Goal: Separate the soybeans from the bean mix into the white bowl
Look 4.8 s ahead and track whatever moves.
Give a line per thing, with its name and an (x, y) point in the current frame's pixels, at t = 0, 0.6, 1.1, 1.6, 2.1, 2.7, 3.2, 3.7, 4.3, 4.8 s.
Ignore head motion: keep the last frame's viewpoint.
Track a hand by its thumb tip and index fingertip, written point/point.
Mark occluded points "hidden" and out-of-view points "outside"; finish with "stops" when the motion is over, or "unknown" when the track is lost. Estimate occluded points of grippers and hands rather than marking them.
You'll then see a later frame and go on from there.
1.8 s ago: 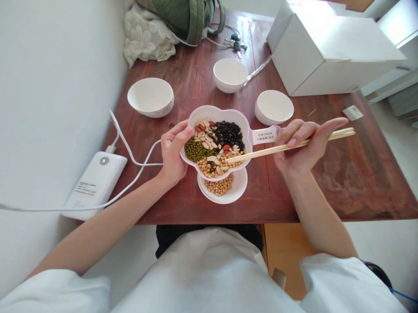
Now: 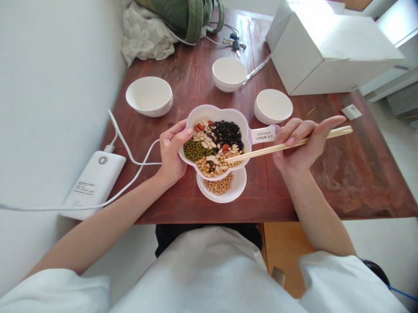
pair of wooden chopsticks: (289, 145) (290, 146) (290, 147) (291, 146) (319, 143) (311, 150) (303, 153) (305, 140) (301, 126) (304, 126)
right hand: (358, 114)/(294, 149) (354, 115)/(293, 151) (363, 126)/(289, 152) (366, 127)/(289, 152) (365, 122)/(379, 122) (352, 129)/(287, 161) (325, 141)/(277, 164) (312, 121)/(268, 158) (262, 126)/(259, 160) (266, 129)/(258, 158)

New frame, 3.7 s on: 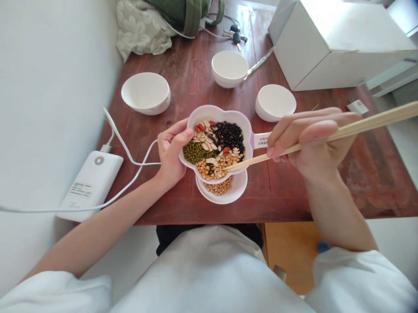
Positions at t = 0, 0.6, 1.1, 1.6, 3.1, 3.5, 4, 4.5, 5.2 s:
pair of wooden chopsticks: (313, 141) (311, 126) (314, 126) (315, 125) (323, 126) (317, 123) (316, 129) (316, 132) (311, 134)
right hand: (323, 120)/(271, 160) (267, 126)/(262, 162) (271, 129)/(260, 160) (270, 141)/(259, 160) (307, 138)/(269, 161) (256, 161)/(244, 149) (286, 153)/(269, 161) (295, 166)/(269, 166) (290, 159)/(263, 169)

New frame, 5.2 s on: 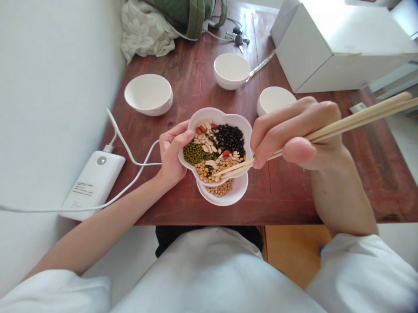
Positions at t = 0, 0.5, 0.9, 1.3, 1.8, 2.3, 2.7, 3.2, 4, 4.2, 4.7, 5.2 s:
pair of wooden chopsticks: (312, 138) (303, 135) (296, 135) (300, 127) (298, 130) (295, 136) (296, 154) (314, 116) (310, 143) (311, 144) (310, 139) (306, 136)
right hand: (291, 164)/(263, 172) (277, 155)/(251, 167) (275, 147)/(254, 167) (327, 103)/(267, 154) (357, 100)/(261, 154) (305, 124)/(251, 162) (284, 170)/(251, 175) unknown

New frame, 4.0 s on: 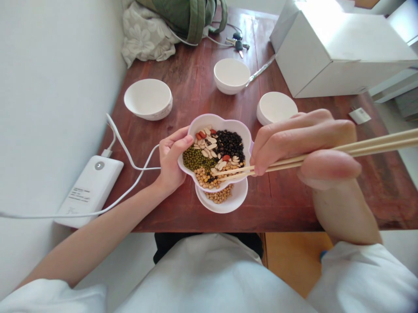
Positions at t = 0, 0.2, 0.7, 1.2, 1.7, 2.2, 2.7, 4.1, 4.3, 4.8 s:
pair of wooden chopsticks: (312, 157) (313, 158) (312, 152) (309, 155) (317, 138) (322, 143) (323, 150) (332, 155) (334, 153) (342, 144)
right hand: (330, 176)/(266, 184) (312, 189)/(267, 186) (313, 175)/(269, 178) unknown

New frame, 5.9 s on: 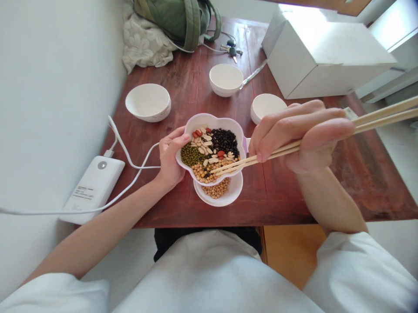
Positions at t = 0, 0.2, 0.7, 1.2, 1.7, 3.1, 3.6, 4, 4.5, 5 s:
right hand: (349, 127)/(267, 167) (344, 130)/(267, 167) (318, 146)/(239, 151) (326, 143)/(248, 160) (340, 129)/(266, 165) (334, 131)/(264, 164) (333, 135)/(254, 160) (331, 139)/(256, 162) (338, 128)/(263, 164) (329, 130)/(265, 168)

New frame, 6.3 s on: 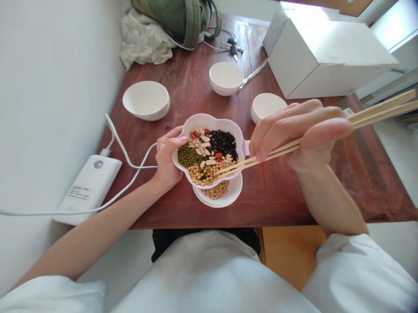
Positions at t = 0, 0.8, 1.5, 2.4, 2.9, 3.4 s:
right hand: (341, 128)/(263, 164) (338, 128)/(263, 164) (333, 124)/(262, 164) (325, 132)/(261, 166) (326, 127)/(260, 166) (329, 132)/(259, 165)

